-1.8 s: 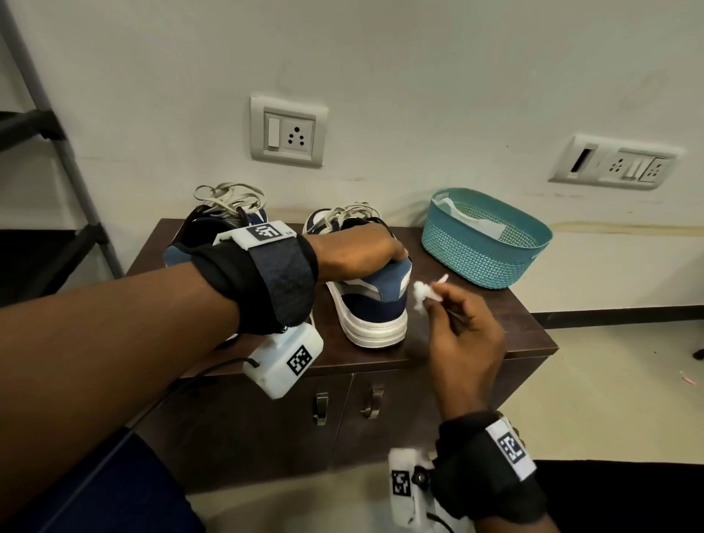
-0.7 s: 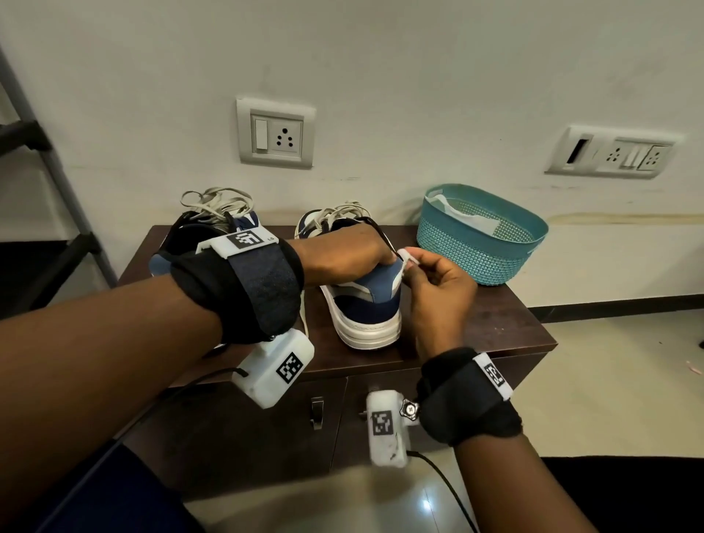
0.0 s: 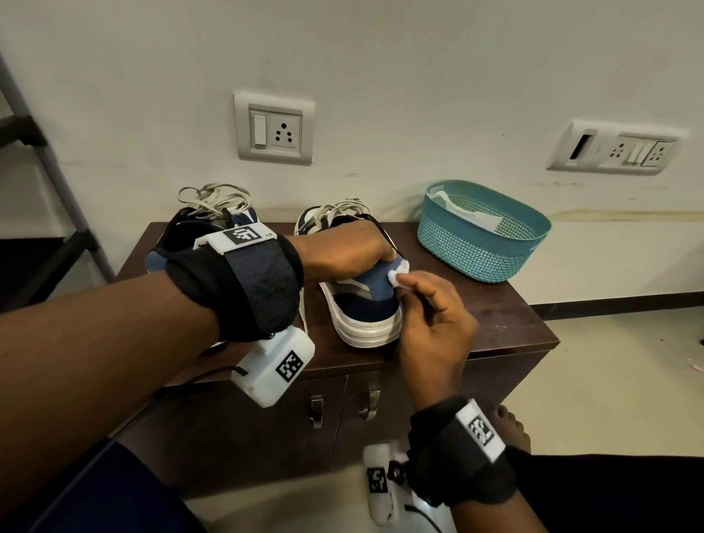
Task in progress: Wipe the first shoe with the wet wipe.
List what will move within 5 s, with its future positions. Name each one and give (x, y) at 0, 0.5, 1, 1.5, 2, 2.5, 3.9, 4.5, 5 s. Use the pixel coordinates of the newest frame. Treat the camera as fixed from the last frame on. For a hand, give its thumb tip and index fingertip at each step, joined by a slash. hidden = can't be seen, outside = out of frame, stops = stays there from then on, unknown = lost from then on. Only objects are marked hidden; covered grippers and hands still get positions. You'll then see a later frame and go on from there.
white wet wipe: (398, 274) (392, 280) (399, 293) (416, 271) (406, 298) (402, 302) (382, 304) (371, 329) (357, 341)
left hand: (387, 251)/(386, 261) (384, 253)/(384, 268) (389, 251)/(388, 259) (384, 256)/(383, 271) (391, 251)/(389, 260) (395, 272)/(374, 281) (352, 271)/(354, 274) (388, 271)/(372, 272) (393, 270)/(369, 277)
right hand: (406, 291)/(401, 275) (404, 307)/(392, 291) (415, 309)/(405, 297) (421, 283)/(420, 267) (408, 313)/(404, 300) (401, 320)/(398, 301) (395, 315)/(381, 306) (386, 353)/(365, 334) (372, 372)/(350, 351)

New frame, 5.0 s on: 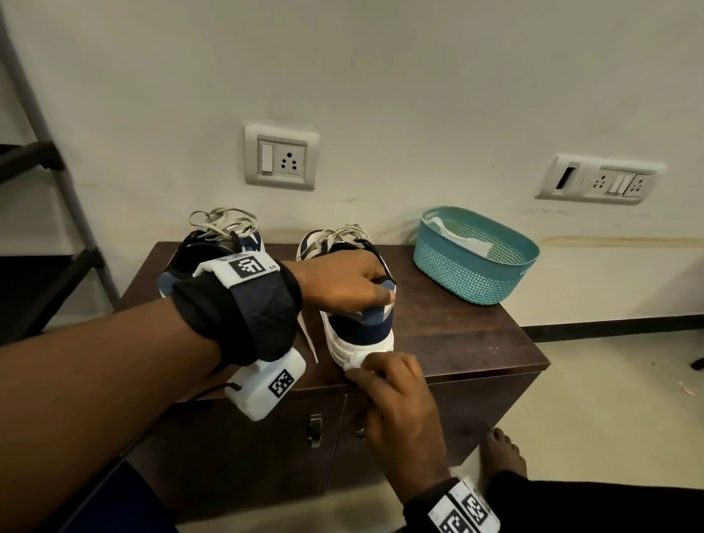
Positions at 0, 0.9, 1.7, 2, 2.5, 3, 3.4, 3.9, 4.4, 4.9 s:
white wet wipe: (356, 360) (421, 284) (415, 282) (419, 282) (362, 306) (388, 307) (379, 313) (349, 334) (430, 347) (413, 342)
left hand: (391, 292)/(369, 299) (397, 274)/(371, 292) (386, 274)/(387, 295) (388, 275)/(385, 296) (397, 273)/(403, 294) (395, 272)/(398, 294) (394, 274)/(389, 295) (394, 273)/(384, 295) (396, 273)/(387, 293) (397, 273)/(384, 289)
right hand: (371, 391)/(350, 370) (431, 306)/(422, 290) (427, 299)/(419, 280) (427, 296)/(419, 278) (372, 330)/(363, 315) (403, 336)/(388, 316) (395, 338)/(380, 320) (348, 363)/(340, 352) (441, 371)/(430, 354) (428, 364)/(413, 353)

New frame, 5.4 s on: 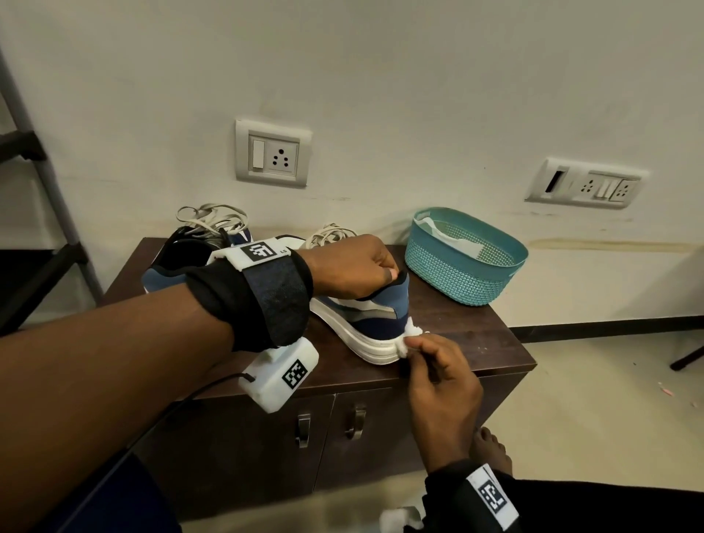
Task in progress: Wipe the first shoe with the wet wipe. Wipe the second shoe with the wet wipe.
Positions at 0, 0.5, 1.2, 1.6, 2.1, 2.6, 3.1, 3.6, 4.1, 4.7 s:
blue and white sneaker: (348, 298) (347, 299) (375, 272) (379, 276) (386, 268) stops
blue and white sneaker: (195, 253) (195, 253) (195, 253) (195, 253) (186, 285) (199, 280) (192, 274) (193, 279) (198, 281) (203, 275)
white wet wipe: (407, 337) (407, 315) (514, 291) (453, 249) (270, 188) (264, 200) (281, 226) (272, 239) (272, 240) (248, 228)
left hand: (387, 272)/(376, 286) (406, 273)/(378, 293) (416, 284)/(431, 262) (402, 254)/(411, 234) (212, 249)/(209, 253) (242, 276)/(209, 281) (209, 227)/(196, 237) (222, 298)/(206, 281) (223, 297)/(191, 289) (202, 279)/(177, 297)
right hand: (413, 351)/(406, 339) (417, 303)/(416, 290) (531, 276)/(523, 266) (461, 239)/(460, 228) (274, 181)/(276, 165) (271, 191)/(272, 178) (283, 215)/(280, 202) (274, 225)/(268, 223) (275, 226)/(269, 225) (256, 220)/(247, 212)

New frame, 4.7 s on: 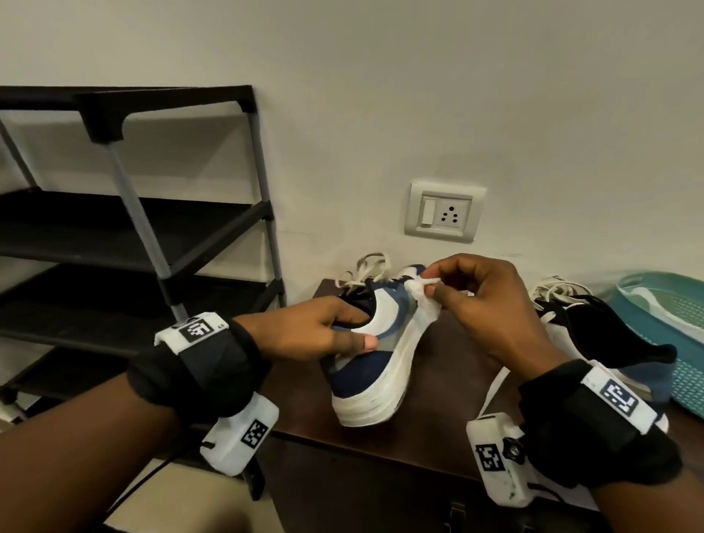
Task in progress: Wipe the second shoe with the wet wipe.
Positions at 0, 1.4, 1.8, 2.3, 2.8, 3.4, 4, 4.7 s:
blue and white sneaker: (381, 339) (360, 328) (361, 325) (361, 326) (359, 327) (362, 330) (357, 338) (355, 343)
white wet wipe: (422, 293) (330, 377) (332, 362) (315, 410) (356, 352) (331, 346) (310, 330) (372, 303)
left hand: (378, 340)/(353, 350) (334, 301)/(324, 327) (331, 300)/(311, 326) (333, 301)/(313, 328) (334, 299)/(313, 330) (332, 303)/(327, 336) (318, 260)/(336, 332) (329, 258)/(335, 322)
right hand: (430, 286)/(423, 279) (352, 379)/(327, 384) (349, 370)/(326, 370) (335, 414)/(309, 416) (368, 353)/(344, 353) (345, 357)/(324, 353) (326, 332)/(305, 332) (382, 295)/(363, 294)

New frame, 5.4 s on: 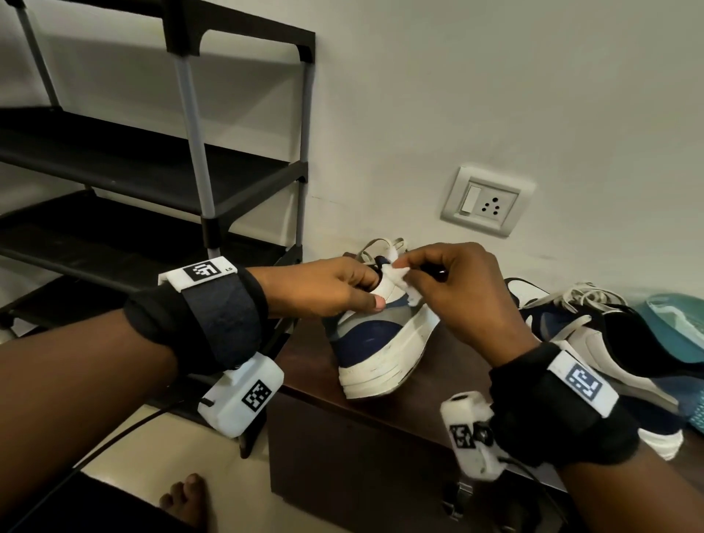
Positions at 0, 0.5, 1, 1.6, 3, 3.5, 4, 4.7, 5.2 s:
white wet wipe: (400, 280) (392, 276) (340, 307) (374, 314) (418, 335) (438, 322) (402, 313) (425, 342) (413, 260)
left hand: (381, 300)/(386, 313) (389, 223)/(375, 308) (378, 217)/(363, 317) (376, 278)/(355, 313) (381, 281)/(367, 314) (378, 282)/(359, 312) (374, 280)/(349, 314) (380, 284)/(357, 311) (382, 282)/(363, 308)
right hand: (409, 269)/(394, 263) (408, 286)/(389, 276) (362, 312)/(342, 315) (382, 318)/(367, 312) (431, 338)/(412, 329) (452, 325)/(433, 318) (411, 317)/(397, 311) (431, 335)/(414, 328) (422, 261)/(407, 256)

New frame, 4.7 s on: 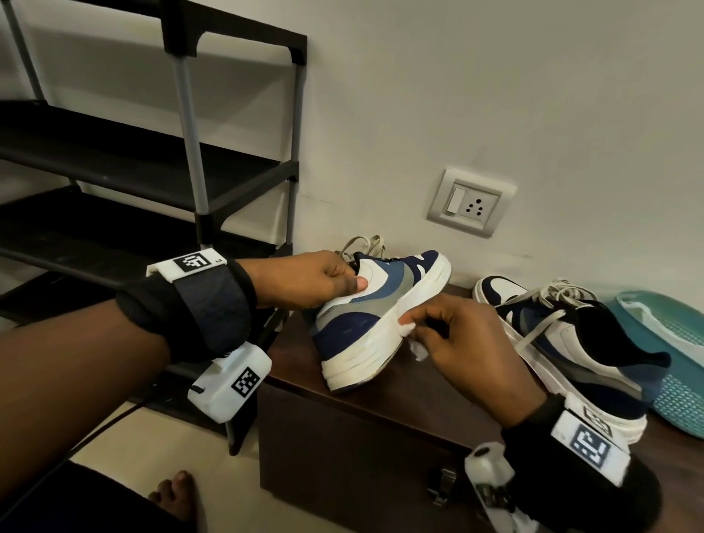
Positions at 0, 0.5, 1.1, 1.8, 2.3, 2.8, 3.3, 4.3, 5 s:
white wet wipe: (411, 335) (400, 257) (394, 271) (376, 292) (378, 305) (372, 305) (404, 262) (405, 261) (402, 287)
left hand: (368, 279)/(346, 306) (370, 278)/(352, 303) (375, 280)/(361, 302) (354, 276)/(354, 297) (356, 277)/(352, 299) (359, 276)/(351, 300) (372, 282)/(357, 301) (377, 286)/(358, 303) (367, 279)/(352, 299)
right hand: (417, 328)/(401, 322) (409, 258)/(394, 254) (402, 272)/(387, 269) (388, 291)/(372, 288) (386, 303)/(370, 308) (385, 302)/(367, 302) (416, 268)/(398, 266) (420, 258)/(399, 256) (405, 288)/(396, 290)

